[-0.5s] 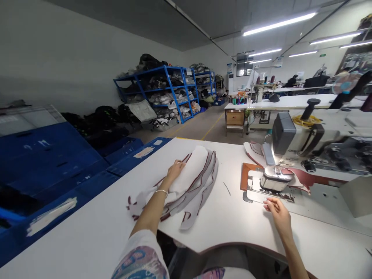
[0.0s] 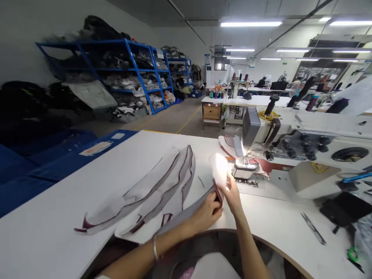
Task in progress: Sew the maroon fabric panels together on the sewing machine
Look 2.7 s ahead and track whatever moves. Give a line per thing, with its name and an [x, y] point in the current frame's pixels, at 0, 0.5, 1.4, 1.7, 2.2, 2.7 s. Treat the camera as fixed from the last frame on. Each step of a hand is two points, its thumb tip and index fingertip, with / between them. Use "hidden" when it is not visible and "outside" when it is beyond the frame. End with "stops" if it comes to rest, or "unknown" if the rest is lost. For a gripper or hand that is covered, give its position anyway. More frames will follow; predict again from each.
maroon fabric panel with grey backing: [195, 209] [207, 220] [236, 208] [233, 199] stops
left hand: [218, 203]/[218, 210] [231, 213]/[234, 210] [248, 174]/[246, 179] [247, 167]/[247, 169] [248, 164]/[244, 162] [248, 165]/[241, 161]
right hand: [221, 186]/[225, 175] [230, 186]/[229, 182] [262, 182]/[257, 182] [255, 169]/[258, 168] [252, 164]/[255, 168] [252, 163]/[256, 168]

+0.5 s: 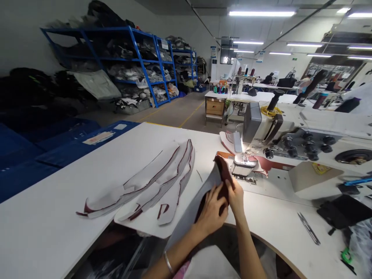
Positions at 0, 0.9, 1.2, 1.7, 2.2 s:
maroon fabric panel with grey backing: [198, 213] [228, 204] [226, 195] stops
left hand: [224, 208]/[227, 205] [245, 171]/[241, 176] [244, 164]/[244, 166] [245, 161]/[241, 159] [245, 162]/[238, 157]
right hand: [225, 182]/[225, 177] [257, 180]/[253, 179] [252, 167]/[255, 166] [250, 161]/[252, 166] [249, 160]/[253, 166]

